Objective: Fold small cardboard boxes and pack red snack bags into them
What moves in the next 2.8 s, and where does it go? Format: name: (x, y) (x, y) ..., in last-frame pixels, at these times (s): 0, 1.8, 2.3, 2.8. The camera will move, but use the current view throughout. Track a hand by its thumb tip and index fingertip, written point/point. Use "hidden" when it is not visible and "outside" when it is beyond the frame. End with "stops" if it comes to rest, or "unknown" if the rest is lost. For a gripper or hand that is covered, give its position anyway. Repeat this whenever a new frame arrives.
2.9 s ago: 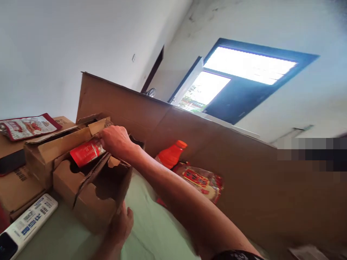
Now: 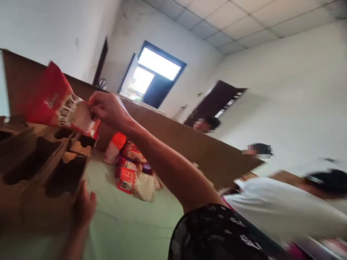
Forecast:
purple tissue pack: hidden (38, 135) (43, 121) (49, 106)
small cardboard box: (57, 191) hidden hidden (64, 199)
right hand: (94, 112)/(89, 112) (40, 137)/(41, 132) (38, 142)/(40, 137) (63, 106)/(60, 100)

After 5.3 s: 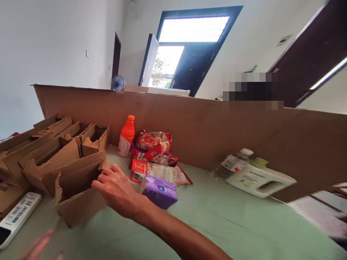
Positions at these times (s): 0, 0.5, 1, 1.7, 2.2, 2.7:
purple tissue pack: (159, 191) (159, 191) (162, 190) (171, 243) (160, 251) outside
small cardboard box: (81, 191) (117, 217) (148, 239) (184, 254) (189, 255) (198, 256)
right hand: (99, 187)/(99, 191) (190, 235)/(179, 218) (164, 194)/(162, 180) outside/(172, 229) outside/(155, 235) (233, 259)/(217, 255)

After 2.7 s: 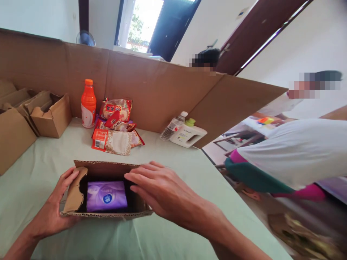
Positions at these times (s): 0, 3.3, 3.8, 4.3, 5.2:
small cardboard box: (107, 191) (211, 155) stops
small cardboard box: (14, 139) (57, 154) (67, 191) (109, 176) (111, 169)
left hand: (81, 208)/(77, 173) (30, 152)/(33, 154) (22, 215)/(32, 218) (82, 202)/(73, 174) (78, 167)/(81, 164)

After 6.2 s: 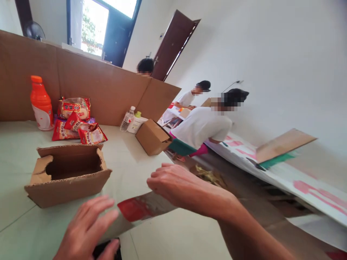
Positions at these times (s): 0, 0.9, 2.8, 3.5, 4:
red and white patterned pouch: (147, 206) (129, 196) hidden (75, 172) (73, 171)
small cardboard box: (69, 175) (69, 175) (69, 175) (82, 174) (75, 170)
right hand: (155, 186)/(158, 195) (141, 192)/(137, 199) unknown

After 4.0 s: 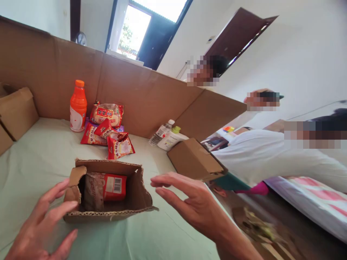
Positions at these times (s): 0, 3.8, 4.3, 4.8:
small red snack bag: (120, 146) (120, 146) (117, 148) (138, 162)
small cardboard box: (4, 139) hidden hidden (92, 194)
right hand: (152, 187)/(144, 183) (115, 206)/(108, 192) (124, 146)/(120, 145) (147, 160)/(144, 160)

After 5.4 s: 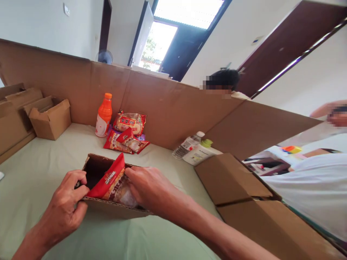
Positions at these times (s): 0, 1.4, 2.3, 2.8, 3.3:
small cardboard box: (111, 189) (117, 183) (112, 178) (173, 175) (207, 169)
left hand: (78, 195)/(87, 201) (91, 191)/(84, 168) unknown
right hand: (136, 184)/(130, 186) (142, 199)/(141, 179) (132, 201)/(124, 169) (189, 192)/(193, 173) (217, 172)/(243, 167)

